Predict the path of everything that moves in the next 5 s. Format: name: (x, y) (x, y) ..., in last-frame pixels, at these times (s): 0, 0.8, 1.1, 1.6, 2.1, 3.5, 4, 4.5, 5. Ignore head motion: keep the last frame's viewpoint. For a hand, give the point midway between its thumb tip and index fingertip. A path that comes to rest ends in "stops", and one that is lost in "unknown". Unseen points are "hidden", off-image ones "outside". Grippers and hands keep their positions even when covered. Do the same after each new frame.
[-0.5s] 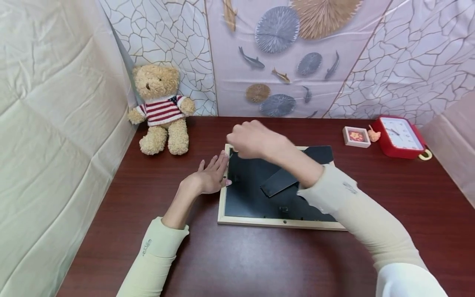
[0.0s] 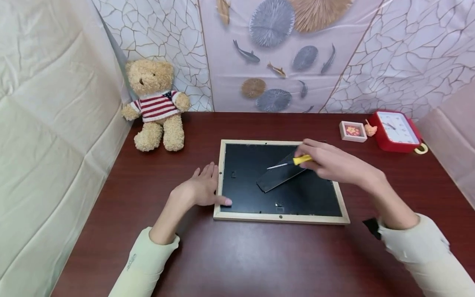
light wooden picture frame: (279, 180) (279, 179) (277, 180) (277, 184) (270, 184) (272, 189) stops
black backing board with stand: (279, 179) (279, 178) (277, 179) (276, 183) (270, 183) (272, 188) stops
yellow-handled screwdriver: (292, 162) (333, 138) (338, 145) (347, 175) (339, 202) (271, 171) (257, 161) stops
left hand: (230, 181) (229, 195) (220, 185) (213, 165) (226, 161) (239, 167) stops
right hand: (301, 164) (335, 144) (340, 152) (352, 183) (347, 211) (278, 172) (263, 160) (261, 161) (256, 162)

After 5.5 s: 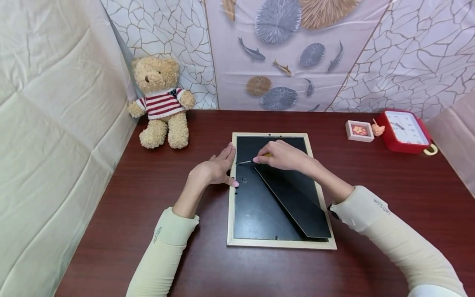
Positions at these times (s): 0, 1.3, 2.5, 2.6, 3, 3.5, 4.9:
yellow-handled screwdriver: (257, 159) (248, 156) hidden hidden (251, 145) (278, 175) (260, 188)
right hand: (259, 162) (254, 158) (231, 149) (231, 149) (254, 151) (287, 179) (269, 189)

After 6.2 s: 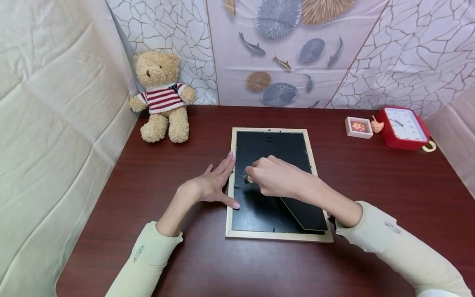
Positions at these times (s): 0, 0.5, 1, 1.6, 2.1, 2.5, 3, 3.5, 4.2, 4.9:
yellow-handled screwdriver: (250, 179) (250, 178) (249, 177) (256, 172) (262, 166) (267, 162) (346, 161) (331, 171) (336, 142) (338, 153)
left hand: (242, 180) (243, 181) (243, 180) (243, 182) (244, 187) (243, 181) (243, 181) (239, 182) (241, 169) (214, 185)
right hand: (257, 179) (249, 174) (256, 177) (244, 177) (237, 178) (279, 161) (348, 167) (334, 177) (333, 149) (336, 159)

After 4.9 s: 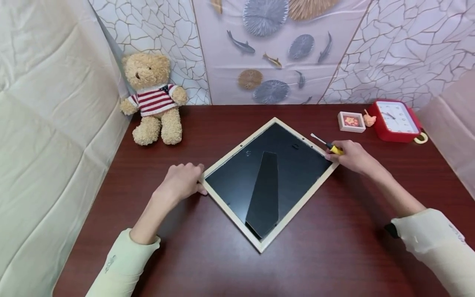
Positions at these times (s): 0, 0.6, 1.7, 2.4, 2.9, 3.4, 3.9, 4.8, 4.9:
yellow-handled screwdriver: (332, 148) (345, 178) (257, 163) (245, 162) (244, 163) (242, 161) (240, 159) (225, 162) (224, 163)
left hand: (209, 185) (220, 161) (229, 163) (228, 162) unknown
right hand: (330, 155) (346, 186) (265, 166) (252, 165) (251, 165) (251, 163) (247, 157) (234, 158) (232, 158)

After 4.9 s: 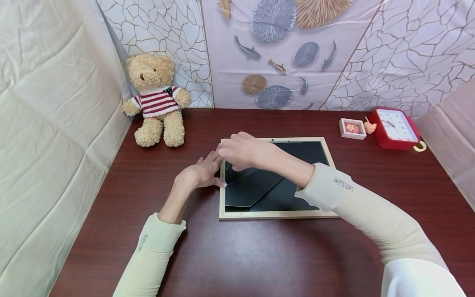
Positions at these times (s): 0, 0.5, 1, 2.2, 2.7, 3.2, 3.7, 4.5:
yellow-handled screwdriver: (229, 166) (230, 165) (231, 164) (367, 175) (380, 185) stops
right hand: (236, 161) (228, 160) (238, 161) (371, 176) (382, 187) (383, 182) (355, 220) (330, 218)

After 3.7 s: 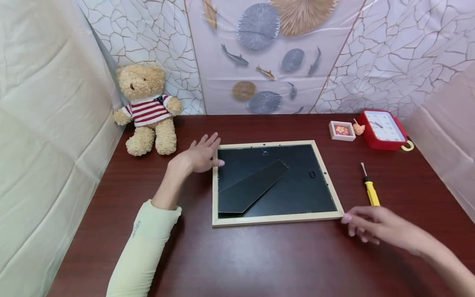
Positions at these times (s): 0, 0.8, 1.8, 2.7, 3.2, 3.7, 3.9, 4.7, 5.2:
light wooden picture frame: (272, 181) (263, 186) (251, 186) stops
black backing board with stand: (272, 181) (263, 186) (251, 185) (252, 183) stops
yellow-handled screwdriver: (369, 184) (369, 184) (369, 184) (370, 184) (394, 184) (428, 184) stops
left hand: (228, 152) (222, 166) (212, 204) (214, 197) (214, 197) (214, 200) (213, 203) (219, 175) (217, 173)
right hand: (346, 221) (321, 219) (293, 167) (374, 191) unknown

